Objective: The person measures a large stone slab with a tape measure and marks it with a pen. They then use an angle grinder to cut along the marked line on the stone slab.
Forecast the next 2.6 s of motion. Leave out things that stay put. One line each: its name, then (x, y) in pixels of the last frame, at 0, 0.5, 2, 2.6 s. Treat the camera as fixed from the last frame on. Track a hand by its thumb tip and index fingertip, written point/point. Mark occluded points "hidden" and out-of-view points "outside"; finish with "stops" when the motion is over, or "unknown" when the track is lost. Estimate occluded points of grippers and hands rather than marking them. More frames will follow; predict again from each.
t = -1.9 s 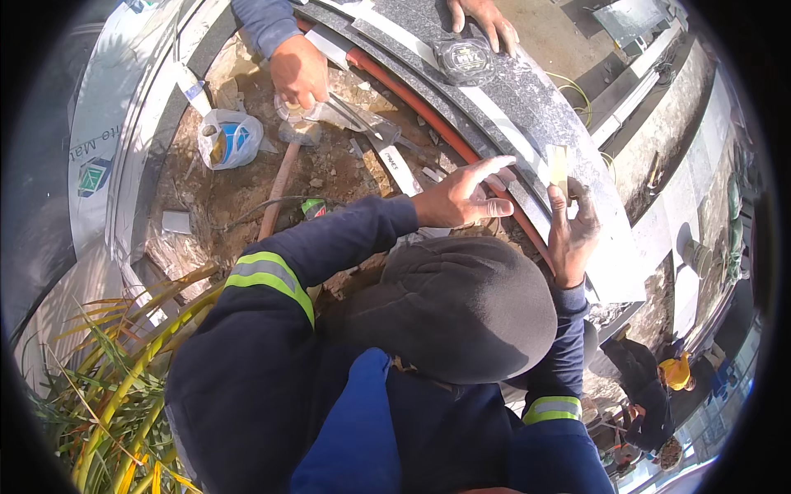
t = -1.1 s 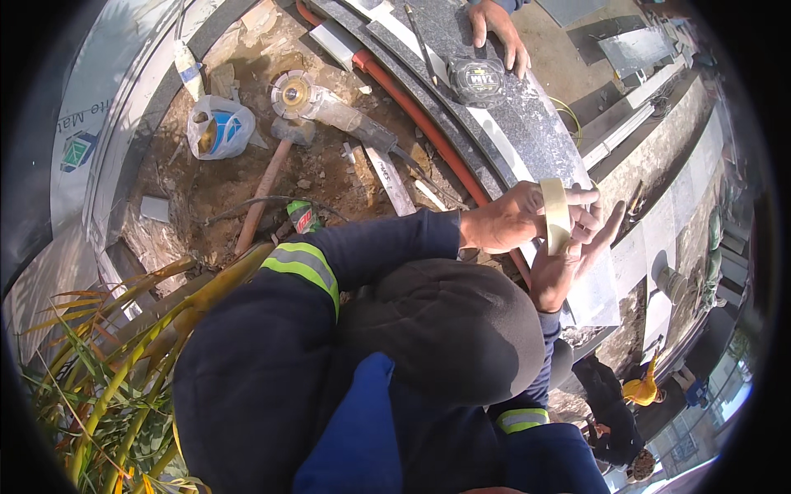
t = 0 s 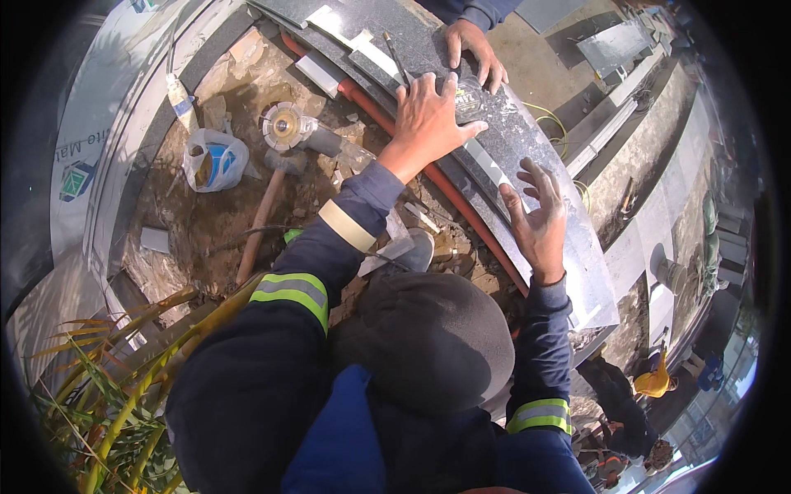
roll of masking tape: (347, 226) (329, 283) (200, 232) (201, 198)
tape measure with green blade: (466, 103) (488, 196) (315, 168) (305, 138)
black pencil: (395, 57) (395, 57) hidden (428, 18)
left hand: (481, 126)/(450, 76) (494, 192)/(503, 165) (336, 123)/(338, 137) (337, 98)/(331, 117)
right hand: (498, 189)/(524, 161) (519, 199)/(497, 179) (410, 38)/(420, 31) (434, 49)/(444, 55)

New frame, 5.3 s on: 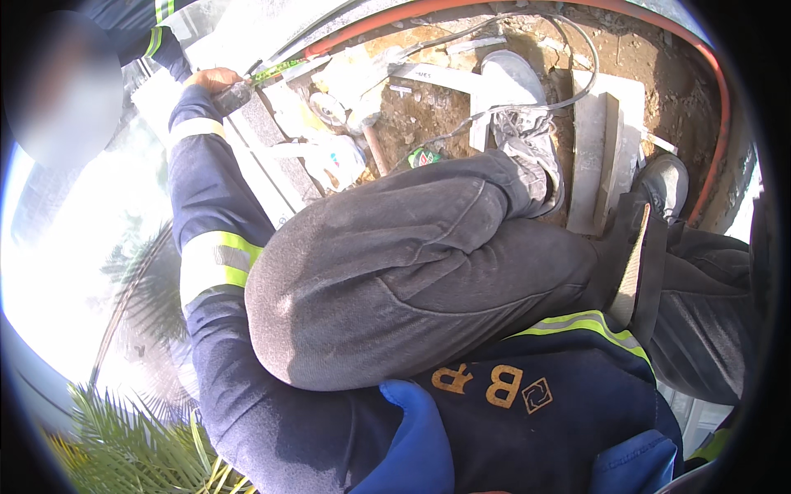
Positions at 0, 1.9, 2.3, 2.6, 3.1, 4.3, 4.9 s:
roll of masking tape: (196, 130) (243, 222) (318, 189) (328, 185) (325, 195) stops
tape measure with green blade: (232, 98) (254, 154) (317, 106) (326, 102) (323, 108) (332, 111) (331, 111)
black pencil: hidden hidden hidden hidden (214, 12) (236, 32) (236, 32)
left hand: (250, 81)/(241, 95) (261, 122)/(265, 128) (295, 84)/(304, 83) (304, 83)/(308, 71) (296, 74)/(316, 80) (303, 77)/(328, 72) (304, 77)/(330, 74)

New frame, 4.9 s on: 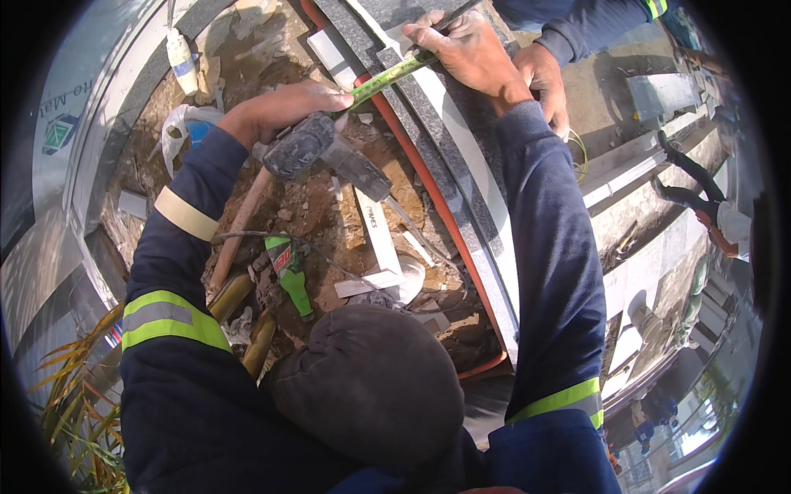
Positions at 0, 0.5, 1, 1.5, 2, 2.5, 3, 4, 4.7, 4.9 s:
roll of masking tape: (185, 215) (258, 309) (450, 361) (408, 389) (392, 388) (388, 382) (385, 387) (386, 394) stops
tape measure with green blade: (299, 146) (375, 256) (489, 414) (488, 392) (480, 395) (483, 392) (483, 398) stops
black pencil: (452, 17) (599, 363) (547, 473) (536, 472) (530, 480) (569, 428) hidden hidden (567, 357) (569, 356)
left hand: (348, 102)/(344, 117) (445, 197)/(414, 228) (527, 395)/(510, 400) (518, 372)/(507, 381) (508, 375)/(494, 384) (511, 377)/(501, 378) (510, 382)/(504, 380) (509, 384)/(504, 387) stops
right hand: (410, 29)/(417, 37) (585, 335)/(579, 337) (565, 456)/(564, 450) (554, 457)/(554, 451) (547, 466)/(546, 460) (563, 424)/(564, 411) (567, 356)/(573, 348) (558, 363)/(564, 346) (558, 356)/(568, 348) (556, 356)/(566, 349)

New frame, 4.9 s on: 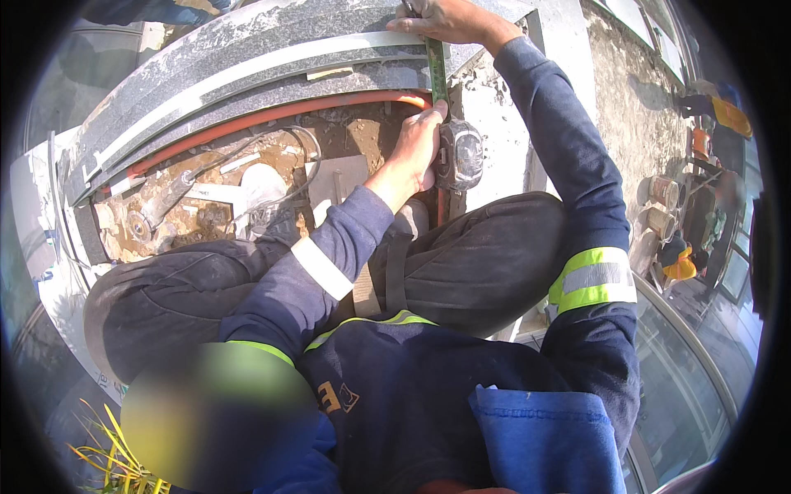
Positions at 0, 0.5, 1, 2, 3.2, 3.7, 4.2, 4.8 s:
roll of masking tape: (323, 268) (323, 268) (322, 266) (176, 256) hidden hidden (104, 211) (112, 151)
black pencil: (409, 7) (404, 4) outside (480, 40) (440, 101) (440, 96) (420, 96) (398, 94)
left hand: (440, 105)/(454, 116) (441, 102)/(453, 117) (443, 101)/(454, 117) (224, 183)/(219, 180) (199, 260)/(196, 256) (211, 261)/(206, 255) (131, 38)/(120, 36) (148, 33)/(140, 29)
right hand: (392, 25)/(406, 11) (389, 24)/(403, 9) (395, 24)/(396, 6) outside (428, 61)/(432, 55) (426, 56)/(430, 54) (412, 19)/(418, 4) (360, 49)/(378, 10)

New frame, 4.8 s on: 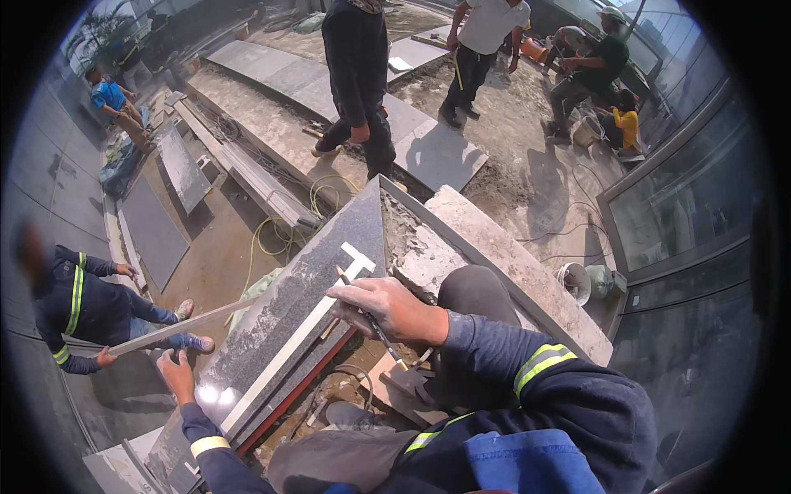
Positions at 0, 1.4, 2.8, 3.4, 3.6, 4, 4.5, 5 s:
roll of masking tape: (210, 445) (173, 395) (317, 428) (315, 424) (315, 428) (317, 428) (309, 445) (296, 454)
black pencil: (372, 321) (391, 312) hidden hidden hidden hidden hidden (414, 223)
long curved metal strip: (185, 325) (195, 201) (260, 363) (261, 353) (262, 354) (264, 351) (271, 356) (298, 321)
left hand: (180, 354)/(170, 351) (154, 292)/(125, 266) (323, 337)/(295, 329) (317, 332)/(290, 328) (317, 333)/(289, 329) (316, 332)/(289, 329) (312, 335)/(284, 331) (303, 341)/(276, 337)
right hand: (341, 316)/(332, 296) (353, 285)/(341, 262) (412, 225)/(405, 201) (404, 219)/(393, 196) (405, 218)/(391, 195) (408, 214)/(393, 191) (397, 224)/(387, 203) (395, 227)/(384, 207)

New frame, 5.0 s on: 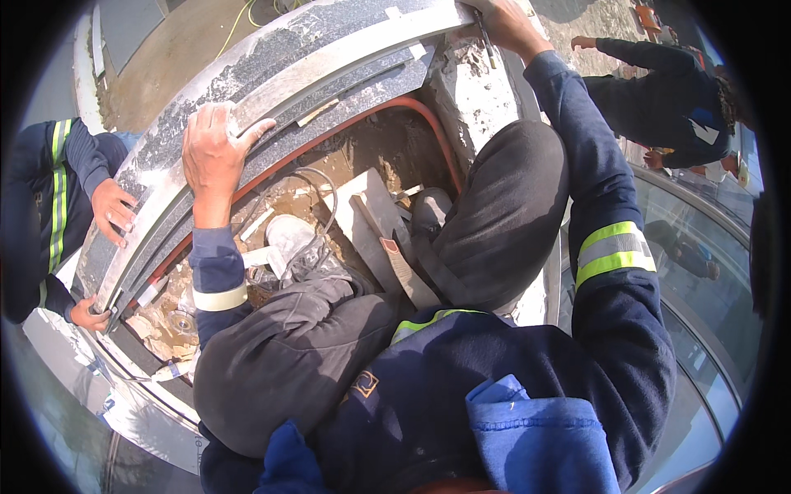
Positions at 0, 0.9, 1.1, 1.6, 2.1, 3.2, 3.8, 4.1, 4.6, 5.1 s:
roll of masking tape: (220, 298) (221, 295) (220, 296) (219, 298) (224, 287) (225, 309) (212, 327) (206, 331) (199, 341) (196, 339)
black pencil: (486, 40) (473, 42) (474, 47) (471, 49) outside outside (260, 159) (218, 199) (453, 55) (404, 73)
long curved metal strip: (269, 95) (259, 104) (257, 102) (257, 102) (197, 152) (177, 178) (197, 168) (185, 175) (202, 163) (194, 170)
left hand: (269, 124)/(230, 112) (271, 122)/(233, 109) (268, 123)/(232, 110) (266, 123)/(231, 110) (272, 120)/(235, 103) (192, 170)/(165, 178) (178, 165)/(169, 177) (157, 178)/(148, 171) (171, 176)/(163, 191) (168, 178)/(164, 191)
right hand: (460, 30)/(459, 2) (437, 37)/outside (430, 41)/(426, 4) (425, 50)/(424, 12) (444, 44)/(441, 10) (474, 30)/(457, 1) (240, 183)/(235, 173) (200, 206)/(192, 202) (427, 56)/(421, 52) (370, 82)/(365, 74)

